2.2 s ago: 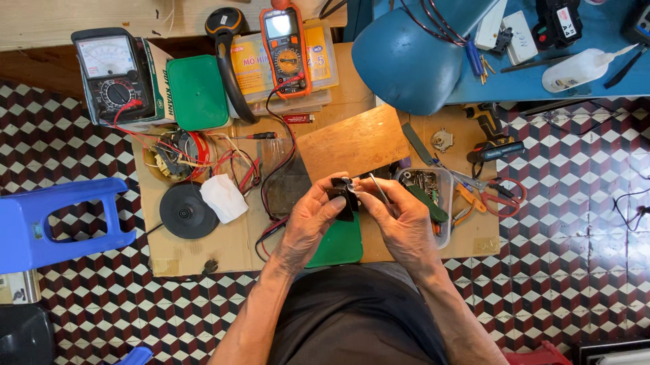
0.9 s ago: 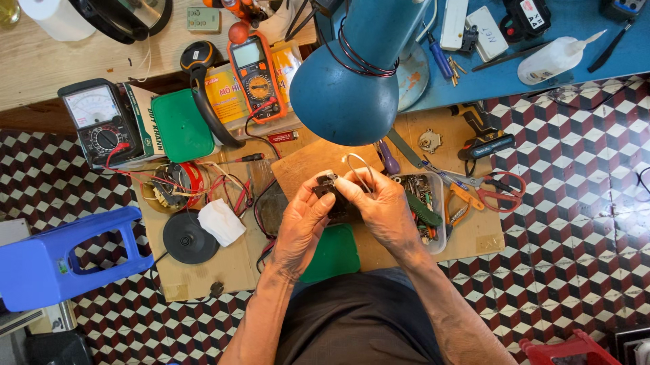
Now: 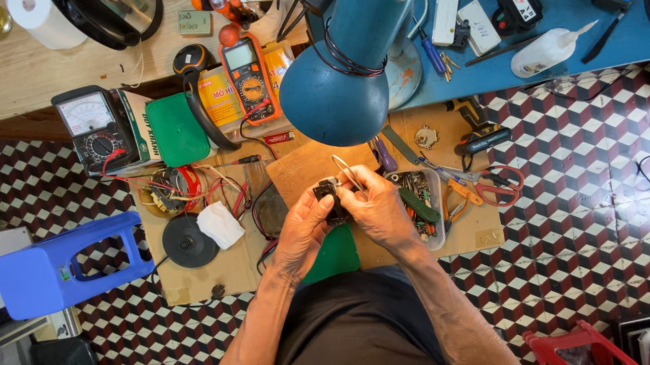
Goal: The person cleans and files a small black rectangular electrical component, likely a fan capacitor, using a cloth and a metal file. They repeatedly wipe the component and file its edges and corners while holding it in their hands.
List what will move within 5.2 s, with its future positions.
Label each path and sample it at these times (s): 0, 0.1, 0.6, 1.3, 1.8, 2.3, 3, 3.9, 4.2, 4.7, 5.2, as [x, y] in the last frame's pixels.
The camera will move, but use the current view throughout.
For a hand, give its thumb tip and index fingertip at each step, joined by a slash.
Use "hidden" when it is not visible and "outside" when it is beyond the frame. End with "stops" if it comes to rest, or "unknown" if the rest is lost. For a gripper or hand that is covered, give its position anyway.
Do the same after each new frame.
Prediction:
small black rectangular electrical component: [329, 198] [326, 197] [254, 213] [283, 208] [301, 205] [319, 204] [315, 208] [317, 208] [322, 207] [317, 202] [313, 203]
green-handled utility knife: [417, 205] [417, 205] [417, 205] [417, 205] [411, 222] [342, 215] [336, 218] [339, 222] [345, 218] [353, 233] [355, 226]
metal tweezers: [348, 173] [348, 177] [362, 205] [349, 208] [349, 208] hidden hidden hidden hidden hidden hidden
left hand: [326, 199]/[335, 182] [322, 196]/[332, 181] [245, 213]/[251, 197] [276, 206]/[291, 192] [297, 205]/[302, 180] [320, 209]/[311, 190] [320, 215]/[311, 196] [324, 214]/[313, 197] [326, 217]/[316, 199] [322, 211]/[312, 190] [302, 195]/[316, 183]
right hand: [337, 190]/[336, 184] [341, 193]/[338, 184] [365, 219]/[369, 212] [419, 215]/[423, 201] [413, 231]/[414, 208] [342, 225]/[339, 182] [338, 230]/[333, 190] [340, 230]/[335, 191] [344, 224]/[339, 189] [350, 218]/[342, 185] [358, 194]/[338, 181]

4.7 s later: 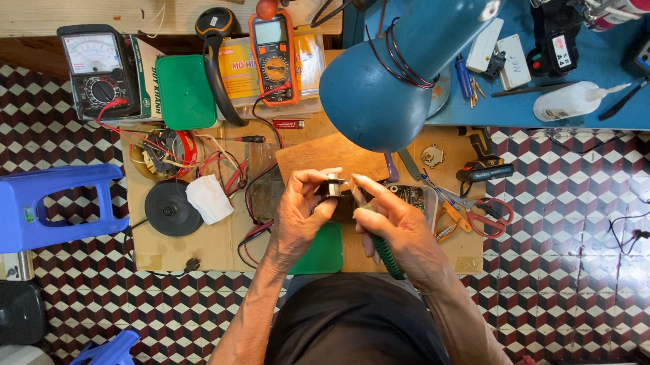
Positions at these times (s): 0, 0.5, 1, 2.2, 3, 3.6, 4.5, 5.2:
small black rectangular electrical component: [330, 191] [325, 191] [325, 183] [329, 178] [335, 179] stops
green-handled utility knife: [376, 231] [377, 226] [371, 224] [359, 225] [367, 225] [367, 223] [366, 204] [381, 222]
left hand: [333, 201]/[327, 178] [316, 181]/[331, 171] [318, 174]/[334, 164] [320, 176]/[336, 172] [324, 177]/[341, 173] [329, 180]/[342, 169] [332, 180]/[344, 169] [324, 177]/[338, 166]
right hand: [364, 213]/[358, 178] [376, 191]/[354, 174] [366, 190]/[343, 174] [344, 198]/[344, 168] [356, 193]/[347, 169] [349, 199]/[349, 164] [353, 195]/[354, 168] [382, 185]/[359, 169]

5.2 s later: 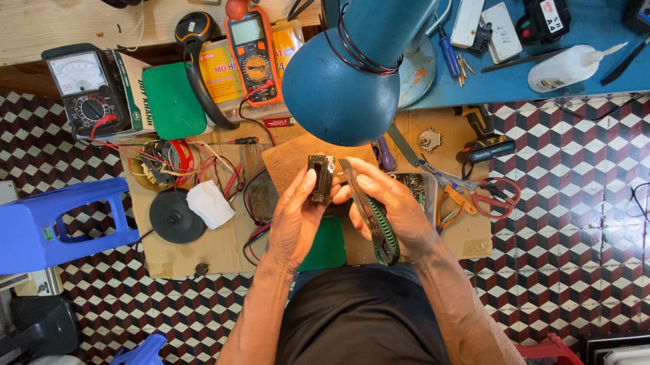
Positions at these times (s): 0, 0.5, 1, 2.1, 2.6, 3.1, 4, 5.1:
green-handled utility knife: [372, 215] [361, 217] [360, 218] [387, 214] [353, 193] [342, 182] [364, 220] [362, 219]
right hand: [368, 177]/[346, 162] [352, 180]/[332, 163] [352, 183]/[334, 160] [376, 185]/[366, 164] [344, 199]/[343, 158] [346, 195]/[337, 163] [355, 186]/[336, 163] [360, 184]/[342, 172]

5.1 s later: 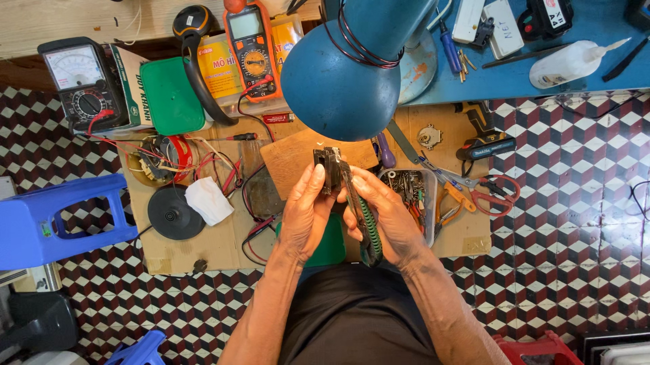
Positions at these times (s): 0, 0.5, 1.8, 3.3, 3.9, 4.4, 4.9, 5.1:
small black rectangular electrical component: [327, 170] [317, 165] [316, 154] hidden [322, 169] stops
green-handled utility knife: [363, 216] [387, 207] [362, 183] [351, 166] [350, 170] [353, 178] stops
left hand: [318, 168]/[337, 156] [308, 166]/[322, 155] [324, 164]/[324, 136] [321, 170]/[317, 158] stops
right hand: [360, 181]/[343, 169] [389, 186]/[366, 171] [364, 198]/[374, 160] [360, 182]/[353, 156] [356, 185]/[351, 160] [357, 190]/[352, 165] [355, 194]/[351, 169] [351, 191]/[350, 167]

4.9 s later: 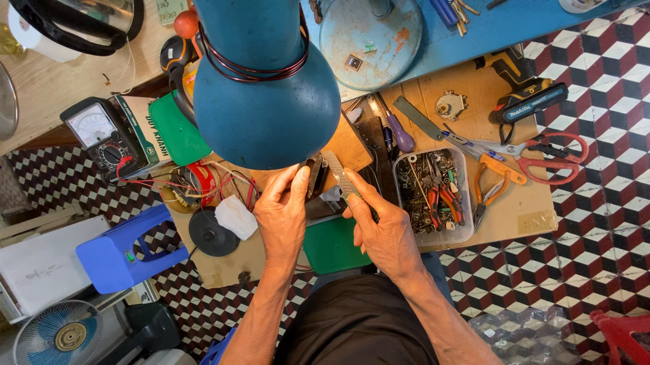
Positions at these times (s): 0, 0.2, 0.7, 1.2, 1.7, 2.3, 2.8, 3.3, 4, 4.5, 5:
green-handled utility knife: [346, 186] [344, 183] [348, 188] [356, 197] [363, 190] [366, 184] [388, 168] [374, 170] [363, 195] [356, 199] [347, 199]
left hand: [304, 174]/[302, 163] [308, 175]/[307, 165] [307, 175]/[310, 179] [310, 174]/[313, 178] [314, 174]/[312, 157] [314, 174]/[312, 158] [313, 172]/[312, 157] [316, 172]/[314, 157] [310, 169]/[314, 158] stops
right hand: [351, 200]/[346, 171] [346, 197]/[345, 168] [352, 204]/[353, 173] [354, 221]/[348, 190] [361, 211]/[354, 181] [372, 207]/[359, 178] [391, 195]/[380, 166] [387, 191]/[372, 160] [354, 209]/[359, 173] [351, 214]/[353, 177] [339, 212]/[345, 174]

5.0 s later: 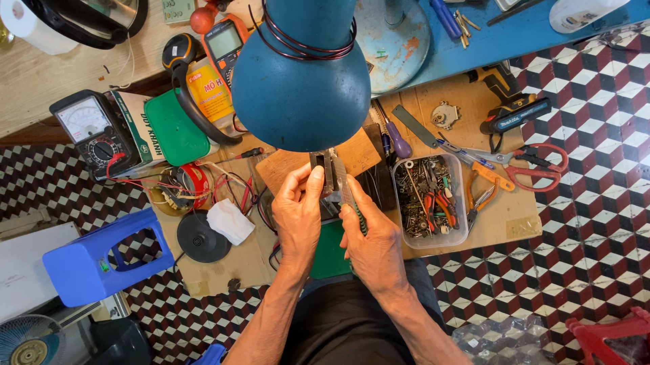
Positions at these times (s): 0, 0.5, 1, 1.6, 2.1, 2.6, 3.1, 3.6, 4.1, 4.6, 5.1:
right hand: [342, 211]/[348, 175] [345, 211]/[348, 178] [347, 204]/[351, 169] [348, 205]/[350, 172] [347, 208]/[348, 176] [353, 208]/[354, 174] [353, 204]/[352, 171] [341, 206]/[346, 171] [346, 203]/[348, 167] [348, 201]/[349, 166] [351, 198]/[350, 165]

